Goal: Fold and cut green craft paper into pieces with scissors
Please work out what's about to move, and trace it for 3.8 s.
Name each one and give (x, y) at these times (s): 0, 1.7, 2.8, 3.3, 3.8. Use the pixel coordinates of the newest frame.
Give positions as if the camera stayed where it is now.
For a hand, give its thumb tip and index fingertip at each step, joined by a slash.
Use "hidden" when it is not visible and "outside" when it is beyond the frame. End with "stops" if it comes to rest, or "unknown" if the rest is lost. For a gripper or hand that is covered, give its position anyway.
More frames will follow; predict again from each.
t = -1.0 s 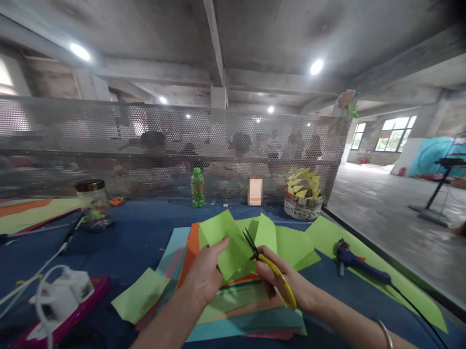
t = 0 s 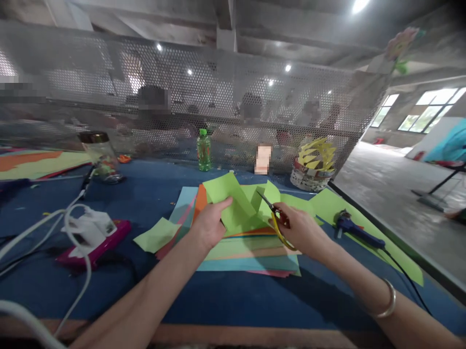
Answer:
small green paper sheet: (233, 202) (215, 179) (246, 183) (221, 172) (226, 184)
scissors with yellow and red handles: (275, 215) (289, 233) stops
thick white cable: (25, 316) (25, 316) (25, 316) (130, 215) outside
left hand: (234, 199)/(237, 192) (220, 179)/(224, 168) (247, 180)/(249, 171) (227, 172)/(229, 165) (231, 184)/(234, 175)
right hand: (274, 221)/(272, 214) (291, 265)/(288, 268) unknown

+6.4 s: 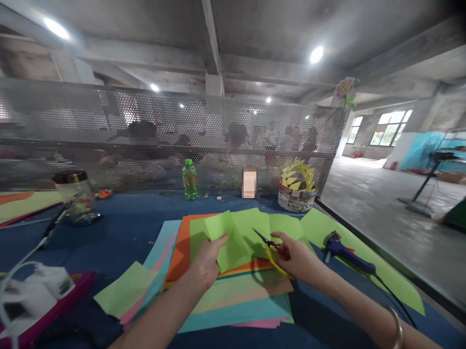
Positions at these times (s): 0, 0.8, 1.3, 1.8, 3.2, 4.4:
small green paper sheet: (229, 238) (237, 247) (239, 246) (242, 247) (240, 257) (219, 234)
scissors with yellow and red handles: (272, 248) (270, 246) (270, 250) (271, 252) (269, 256) (262, 267)
left hand: (233, 235)/(232, 230) (240, 240)/(247, 234) (248, 245)/(250, 239) (247, 249)/(242, 259) (252, 253)/(249, 244) (230, 233)/(230, 229)
right hand: (276, 260)/(269, 239) (255, 249)/(261, 238) (251, 255)/(261, 241) (253, 253)/(263, 241) (250, 261)/(260, 247) (249, 272)/(255, 278)

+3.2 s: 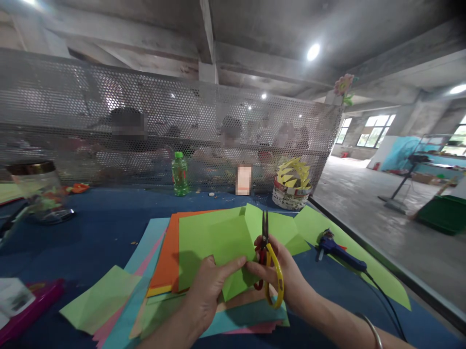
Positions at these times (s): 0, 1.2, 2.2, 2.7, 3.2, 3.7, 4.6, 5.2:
small green paper sheet: (234, 260) (213, 236) (214, 238) (214, 239) (216, 241) (218, 244) (222, 249) (224, 252)
scissors with yellow and red handles: (267, 260) (262, 273) (263, 276) (263, 277) (263, 278) (264, 279) stops
left hand: (249, 256)/(244, 245) (224, 235)/(224, 230) (227, 237)/(227, 234) stops
right hand: (247, 265)/(257, 249) (246, 279)/(251, 283) (244, 280)/(253, 287) (245, 279)/(257, 289) (244, 279)/(257, 288) (246, 280)/(259, 289) (248, 278)/(254, 289) (248, 282)/(255, 291)

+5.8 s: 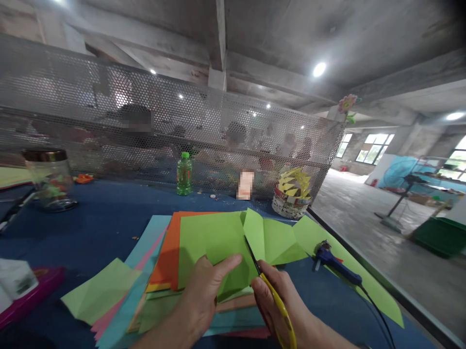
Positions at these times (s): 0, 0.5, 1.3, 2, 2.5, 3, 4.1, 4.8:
small green paper sheet: (229, 255) (231, 256) (231, 257) (222, 239) (243, 277) (246, 264) (224, 237) (232, 248)
scissors with yellow and red handles: (267, 284) (269, 285) (269, 285) (275, 286) (282, 269) (286, 269) (274, 291) (276, 286)
left hand: (248, 255)/(242, 243) (251, 257)/(246, 245) (249, 257)/(246, 244) (237, 246)/(238, 237) (254, 296)/(260, 272) (253, 262)/(251, 262) (229, 235)/(227, 234) (237, 245)/(234, 247)
right hand: (253, 279)/(257, 293) (253, 281)/(257, 294) (258, 280)/(257, 290) (260, 292)/(262, 290) (260, 275)/(264, 252) (261, 266)/(268, 245) (262, 288)/(253, 303) (264, 282)/(254, 297)

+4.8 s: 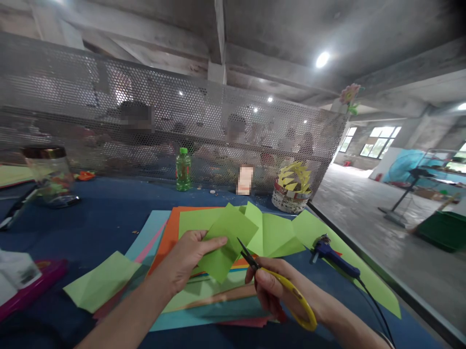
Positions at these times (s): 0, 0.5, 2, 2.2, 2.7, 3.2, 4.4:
small green paper sheet: (228, 240) (230, 248) (229, 250) (228, 250) (229, 252) stops
left hand: (233, 238)/(231, 240) (234, 243)/(235, 244) (233, 246)/(235, 246) (234, 246)/(235, 247) (235, 249)/(237, 248) stops
right hand: (259, 273)/(250, 288) (259, 274)/(255, 289) (256, 275)/(256, 293) (257, 278)/(258, 296) (256, 283)/(259, 294) (256, 281)/(261, 296) (256, 286)/(261, 292)

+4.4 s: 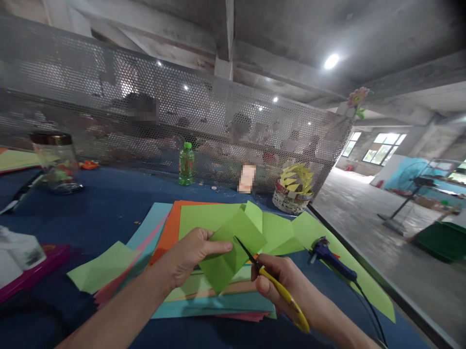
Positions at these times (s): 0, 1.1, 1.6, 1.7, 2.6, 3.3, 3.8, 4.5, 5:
small green paper sheet: (232, 249) (232, 258) (233, 258) (233, 258) (234, 271) (233, 272) (233, 272) (234, 279) (233, 278)
left hand: (237, 246)/(238, 247) (241, 253)/(242, 255) (241, 253)/(243, 253) (241, 255)/(244, 254) (244, 263)/(247, 260) (243, 263)/(246, 261) (244, 263)/(248, 260) (247, 271)/(251, 268) (247, 270)/(249, 270)

